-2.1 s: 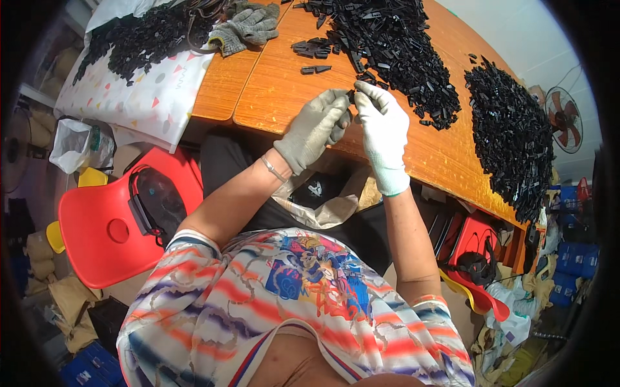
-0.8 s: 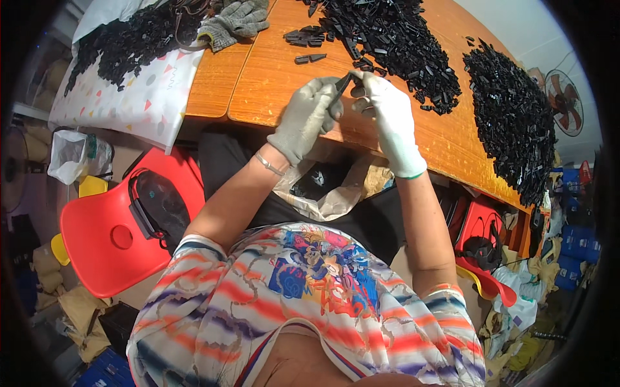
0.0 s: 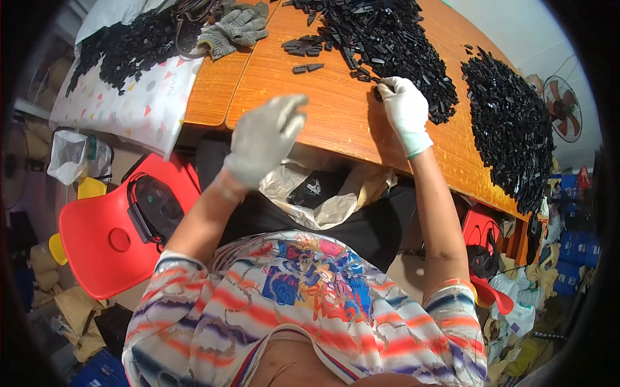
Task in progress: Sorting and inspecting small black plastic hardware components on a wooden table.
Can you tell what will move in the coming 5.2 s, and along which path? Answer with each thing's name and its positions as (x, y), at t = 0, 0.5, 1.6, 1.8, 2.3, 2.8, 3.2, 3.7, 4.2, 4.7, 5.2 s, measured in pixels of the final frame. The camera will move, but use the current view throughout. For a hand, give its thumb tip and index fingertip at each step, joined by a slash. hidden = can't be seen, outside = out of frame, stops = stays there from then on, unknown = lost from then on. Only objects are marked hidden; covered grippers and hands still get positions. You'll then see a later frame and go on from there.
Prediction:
tapered black plastic clip: (308, 68) (319, 66) (336, 87) (337, 87) (335, 82) (338, 88) (337, 88) (342, 94) (346, 101) hidden hidden
small black plastic cap: hidden (372, 76) (348, 81) (347, 80) (350, 78) (344, 82) hidden hidden hidden hidden hidden
left hand: (299, 117)/(300, 100) (309, 69)/(305, 63) (334, 90)/(340, 95) (336, 91)/(341, 98) (332, 86)/(339, 90) (335, 92)/(341, 94) (334, 93)/(340, 97) (335, 81)/(338, 96) (343, 99)/(351, 97) (310, 158)/(315, 139) (299, 53)/(298, 46)
right hand: (379, 84)/(383, 84) (377, 78)/(374, 73) (352, 83)/(352, 77) (353, 82)/(354, 77) (353, 83)/(354, 78) (347, 83)/(348, 76) (340, 91)/(344, 83) (343, 86)/(345, 85) (354, 104)/(345, 110) (366, 83)/(366, 90) (361, 72)/(368, 73)

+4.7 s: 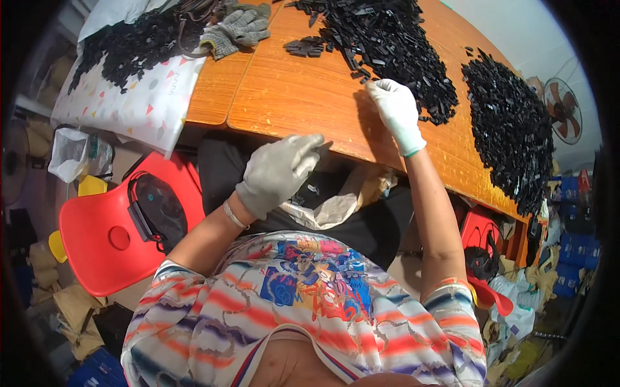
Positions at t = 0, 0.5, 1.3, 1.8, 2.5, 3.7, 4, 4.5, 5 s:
tapered black plastic clip: hidden hidden (311, 71) (307, 75) (323, 85) (333, 94) (336, 94) (340, 96) (330, 150)
left hand: (311, 158)/(317, 139) (302, 54)/(301, 48) (309, 71)/(301, 70) (304, 78)/(301, 71) (320, 85)/(325, 89) (326, 93)/(329, 105) (332, 85)/(336, 98) (329, 91)/(339, 90) (322, 152)/(325, 134)
right hand: (368, 84)/(367, 92) (363, 74)/(370, 74) (352, 87)/(365, 90) (353, 99)/(356, 97) (342, 94)/(340, 93) (333, 98)/(338, 94) (339, 92)/(344, 89) (364, 88)/(353, 83) (341, 120)/(343, 124)

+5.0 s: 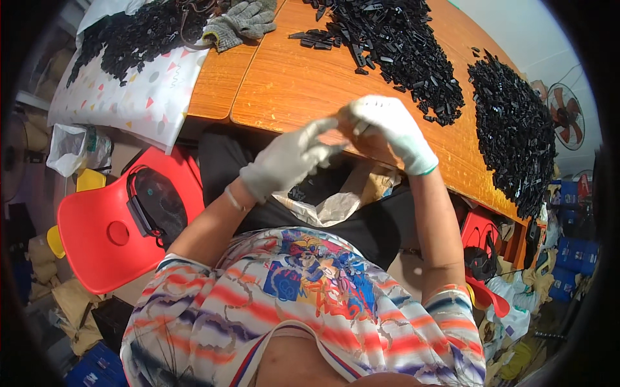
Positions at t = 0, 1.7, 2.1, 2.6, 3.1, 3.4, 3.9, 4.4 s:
tapered black plastic clip: hidden (319, 57) (342, 66) (348, 71) (349, 83) (349, 90) (350, 102) hidden
left hand: (328, 150)/(331, 131) (315, 55)/(307, 50) (336, 65)/(345, 72) (339, 70)/(348, 77) (336, 76)/(345, 89) (341, 71)/(349, 87) (345, 88)/(352, 86) (323, 126)/(330, 112)
right hand: (349, 118)/(350, 122) (360, 107)/(365, 112) (363, 70)/(358, 63) (358, 67)/(358, 59) (343, 84)/(349, 82) (349, 78)/(354, 78) (368, 91)/(357, 92) (381, 95)/(380, 96)

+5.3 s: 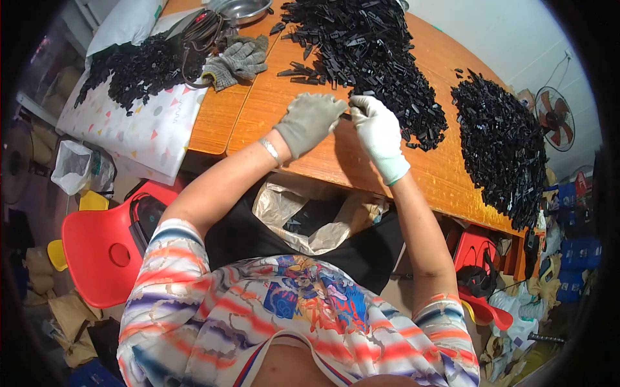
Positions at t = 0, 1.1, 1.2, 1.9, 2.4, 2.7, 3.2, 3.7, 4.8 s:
tapered black plastic clip: (345, 116) (322, 114) (322, 114) (332, 119) (333, 120) (334, 121) (335, 123) (337, 126) hidden
left hand: (334, 117)/(335, 110) (330, 121)/(330, 117) (329, 122)/(328, 116) (326, 120)/(335, 125) (329, 124)/(334, 129) (329, 128)/(334, 131) (332, 120)/(335, 133) (325, 129)/(332, 129) (300, 94)/(303, 84)
right hand: (353, 107)/(355, 101) (337, 125)/(336, 118) (340, 126)/(334, 126) (343, 116)/(345, 109) (339, 122)/(343, 115) (337, 128)/(338, 122) (336, 129)/(340, 126) (355, 124)/(345, 122) (376, 127)/(372, 120)

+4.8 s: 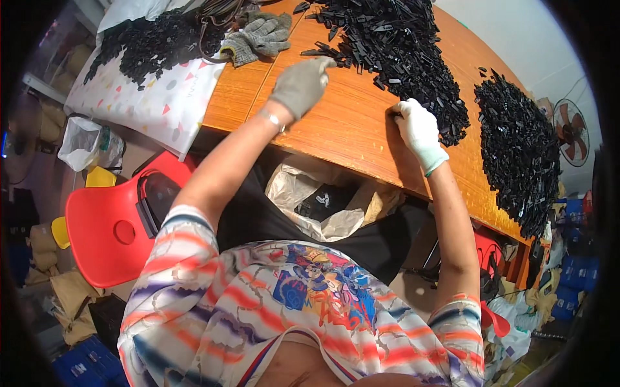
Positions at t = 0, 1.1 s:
left hand: (325, 75)/(328, 66) (338, 80)/(349, 83)
right hand: (399, 117)/(396, 109) (365, 95)/(363, 89)

